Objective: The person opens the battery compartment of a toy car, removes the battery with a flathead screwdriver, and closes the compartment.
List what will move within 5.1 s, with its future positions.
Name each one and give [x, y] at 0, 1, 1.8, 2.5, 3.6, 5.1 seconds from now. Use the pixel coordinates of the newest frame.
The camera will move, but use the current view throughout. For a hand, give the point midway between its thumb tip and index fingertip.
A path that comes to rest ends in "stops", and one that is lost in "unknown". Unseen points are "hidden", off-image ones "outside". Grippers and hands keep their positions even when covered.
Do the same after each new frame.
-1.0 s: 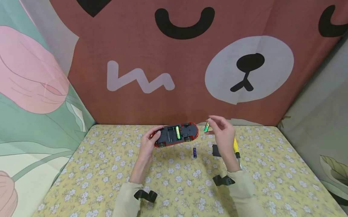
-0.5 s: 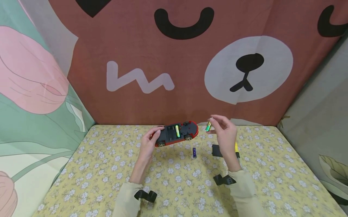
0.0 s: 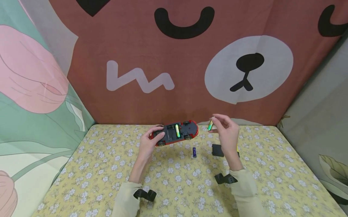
green AA battery: [210, 125] [211, 126] [208, 134] [204, 147] [200, 154] [198, 154]
right hand: [214, 117] [213, 118] [211, 126] [205, 140] [201, 146] [198, 149]

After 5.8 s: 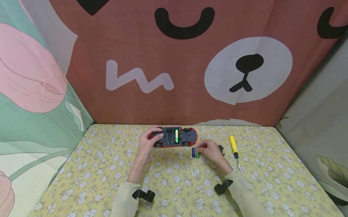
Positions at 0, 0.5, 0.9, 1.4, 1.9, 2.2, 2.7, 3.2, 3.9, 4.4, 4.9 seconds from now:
green AA battery: [177, 136] [177, 137] [177, 137] [178, 137] [177, 137] [178, 137] [179, 138] [180, 139] [181, 141] stops
left hand: [164, 132] [165, 133] [165, 133] [165, 133] [165, 132] [166, 133] [167, 134] [168, 134] [170, 135] stops
right hand: [199, 149] [199, 149] [199, 147] [209, 134] [211, 128] [205, 126] [191, 129] [183, 134] [181, 136] stops

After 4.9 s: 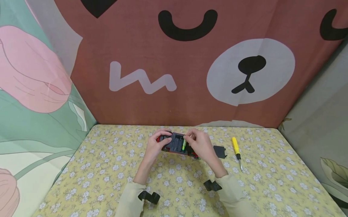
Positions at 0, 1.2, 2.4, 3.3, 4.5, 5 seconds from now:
green AA battery: [184, 144] [184, 142] [194, 136] [200, 133] [208, 131] [208, 133]
right hand: [185, 138] [184, 139] [194, 129] [202, 126] [211, 124] [211, 126]

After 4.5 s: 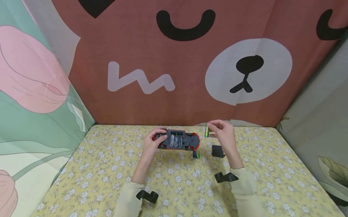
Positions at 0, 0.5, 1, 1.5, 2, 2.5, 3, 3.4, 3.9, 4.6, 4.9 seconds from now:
green AA battery: [207, 131] [206, 132] [207, 135] [206, 137] [206, 141] [205, 145] [205, 147] [205, 149] [202, 151] stops
right hand: [209, 124] [209, 126] [209, 128] [208, 130] [208, 134] [207, 139] [206, 141] [206, 142] [204, 145] stops

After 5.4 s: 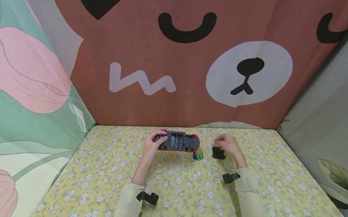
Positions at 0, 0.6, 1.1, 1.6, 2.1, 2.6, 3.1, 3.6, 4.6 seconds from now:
black battery cover: [219, 153] [218, 153] [219, 153] [218, 151] [219, 139] [217, 133] [207, 133] [193, 136] [181, 142]
right hand: [216, 142] [223, 145] [221, 150] [222, 149] [223, 135] [222, 128] [212, 127] [199, 131] [186, 137]

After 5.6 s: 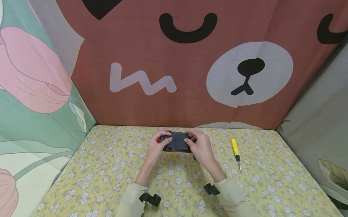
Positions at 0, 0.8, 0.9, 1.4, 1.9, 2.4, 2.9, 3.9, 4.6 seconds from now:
left hand: [174, 136] [170, 134] [170, 133] [169, 131] [170, 132] [170, 132] [170, 132] [170, 133] [167, 131]

